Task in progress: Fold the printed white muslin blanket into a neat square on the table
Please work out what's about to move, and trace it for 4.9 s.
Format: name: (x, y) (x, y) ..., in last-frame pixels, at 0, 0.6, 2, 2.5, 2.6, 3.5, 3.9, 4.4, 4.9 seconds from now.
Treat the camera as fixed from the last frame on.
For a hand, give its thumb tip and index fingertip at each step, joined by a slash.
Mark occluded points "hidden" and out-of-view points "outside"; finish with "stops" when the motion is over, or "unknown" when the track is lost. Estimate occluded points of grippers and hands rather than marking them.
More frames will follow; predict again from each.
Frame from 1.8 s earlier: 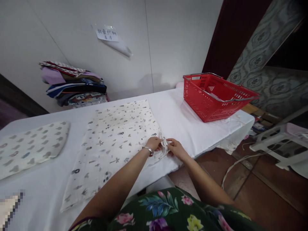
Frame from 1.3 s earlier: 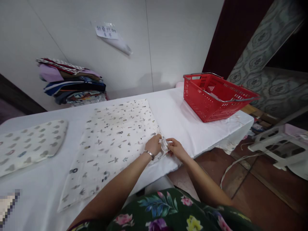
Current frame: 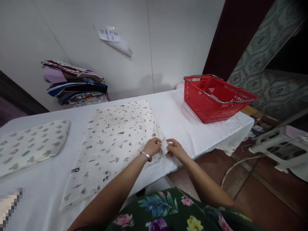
left hand: (160, 145)/(162, 144) (164, 142)/(164, 139) (159, 146)/(157, 145) (164, 146)/(165, 149) (164, 148)/(167, 148) (68, 186)/(67, 189) (61, 191)/(61, 193) (70, 179)/(67, 176) (87, 167)/(82, 160)
right hand: (167, 147)/(166, 142) (166, 147)/(166, 138) (166, 148)/(166, 146) (166, 146)/(166, 143) (165, 146)/(167, 143) (168, 151)/(169, 144) (167, 156)/(168, 149) (168, 157)/(164, 150) (154, 154)/(154, 145)

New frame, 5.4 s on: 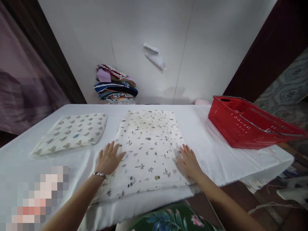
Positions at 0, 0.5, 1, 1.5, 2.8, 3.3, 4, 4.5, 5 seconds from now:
left hand: (123, 154)/(118, 146) (125, 149)/(121, 142) (132, 132)/(127, 127) (135, 123)/(131, 118) (136, 124)/(133, 119) (123, 162)/(122, 151) (150, 182)/(149, 172) (193, 175)/(190, 173) (192, 172)/(190, 174)
right hand: (179, 161)/(180, 150) (178, 158)/(179, 149) (171, 136)/(173, 130) (167, 120)/(170, 117) (167, 123)/(169, 119) (184, 163)/(184, 151) (199, 173)/(196, 164) (199, 171)/(196, 164) (198, 166)/(195, 164)

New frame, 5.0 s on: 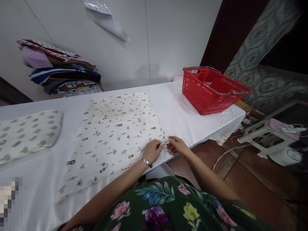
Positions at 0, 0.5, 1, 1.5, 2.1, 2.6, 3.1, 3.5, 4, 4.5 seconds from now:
printed white muslin blanket: (116, 128) (116, 128) (116, 128) (117, 128) (117, 129) (117, 129) (119, 130) (121, 127) (123, 128) (122, 131)
left hand: (163, 145)/(162, 147) (164, 145)/(165, 145) (166, 149)/(166, 146) (160, 141)/(160, 141) (159, 143)/(161, 141) (162, 147)/(164, 144) (158, 155)/(161, 146) (131, 162)/(137, 154) (61, 195)/(74, 180) (56, 209)/(68, 196)
right hand: (168, 139)/(168, 138) (167, 143)/(167, 136) (166, 141)/(167, 134) (167, 145)/(170, 146) (167, 144)/(168, 145) (167, 142)/(167, 136) (167, 145)/(167, 136) (168, 145)/(166, 136) (169, 145)/(166, 143) (175, 147)/(172, 146)

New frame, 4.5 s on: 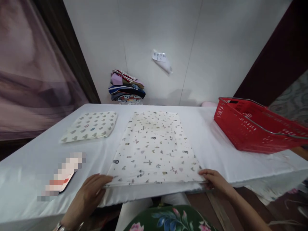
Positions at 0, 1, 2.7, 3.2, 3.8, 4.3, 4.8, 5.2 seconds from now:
printed white muslin blanket: (155, 141) (155, 145) (155, 130) (155, 130) (153, 127) (165, 134) (175, 140) (177, 141)
left hand: (102, 188)/(111, 180) (94, 193)/(104, 185) (134, 114)/(133, 115) (134, 115)/(131, 114) (133, 125)/(128, 127) (151, 148)/(150, 153) (159, 135)/(158, 138) (161, 134)/(160, 134)
right hand: (205, 175)/(201, 173) (214, 182)/(210, 183) (176, 114)/(177, 116) (176, 115)/(179, 116) (180, 131)/(185, 131) (194, 120)/(198, 119) (181, 133)/(179, 133) (167, 133)/(167, 132)

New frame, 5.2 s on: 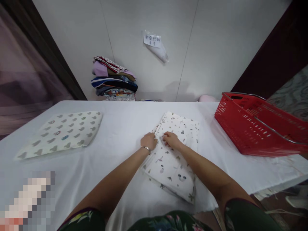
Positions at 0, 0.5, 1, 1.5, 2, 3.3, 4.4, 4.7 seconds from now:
left hand: (156, 139)/(154, 138) (159, 141)/(159, 142) (160, 137)/(159, 138) (153, 135)/(153, 136) (157, 137)/(157, 137) (158, 137)/(157, 136) (157, 138)/(155, 138) (156, 139)/(153, 137)
right hand: (163, 137)/(163, 136) (158, 134)/(161, 136) (161, 133)/(163, 133) (156, 129)/(157, 133) (162, 126)/(164, 129) (165, 127)/(162, 124) (162, 123)/(161, 122) (162, 124)/(161, 122)

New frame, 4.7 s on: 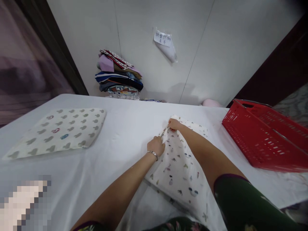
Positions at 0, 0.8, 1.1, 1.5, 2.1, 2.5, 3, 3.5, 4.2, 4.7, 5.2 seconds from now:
printed white muslin blanket: (180, 158) (180, 159) (180, 158) (180, 158) (179, 159) (178, 158) (178, 158) (178, 154) (172, 150) (164, 150) (171, 144)
left hand: (163, 143)/(160, 141) (165, 143)/(162, 142) (164, 143)/(161, 141) (163, 142)/(161, 142) (159, 141)/(157, 142) (160, 142)/(156, 142) (161, 140)/(156, 143) (160, 142)/(155, 142) (145, 144)/(141, 145) (142, 146)/(136, 148) (152, 149)/(145, 150)
right hand: (169, 127)/(168, 124) (169, 128)/(167, 125) (170, 130)/(167, 125) (170, 130)/(166, 125) (170, 128)/(166, 125) (173, 126)/(169, 122) (171, 121)/(169, 119) (168, 133)/(169, 127) (198, 149)/(204, 143) unknown

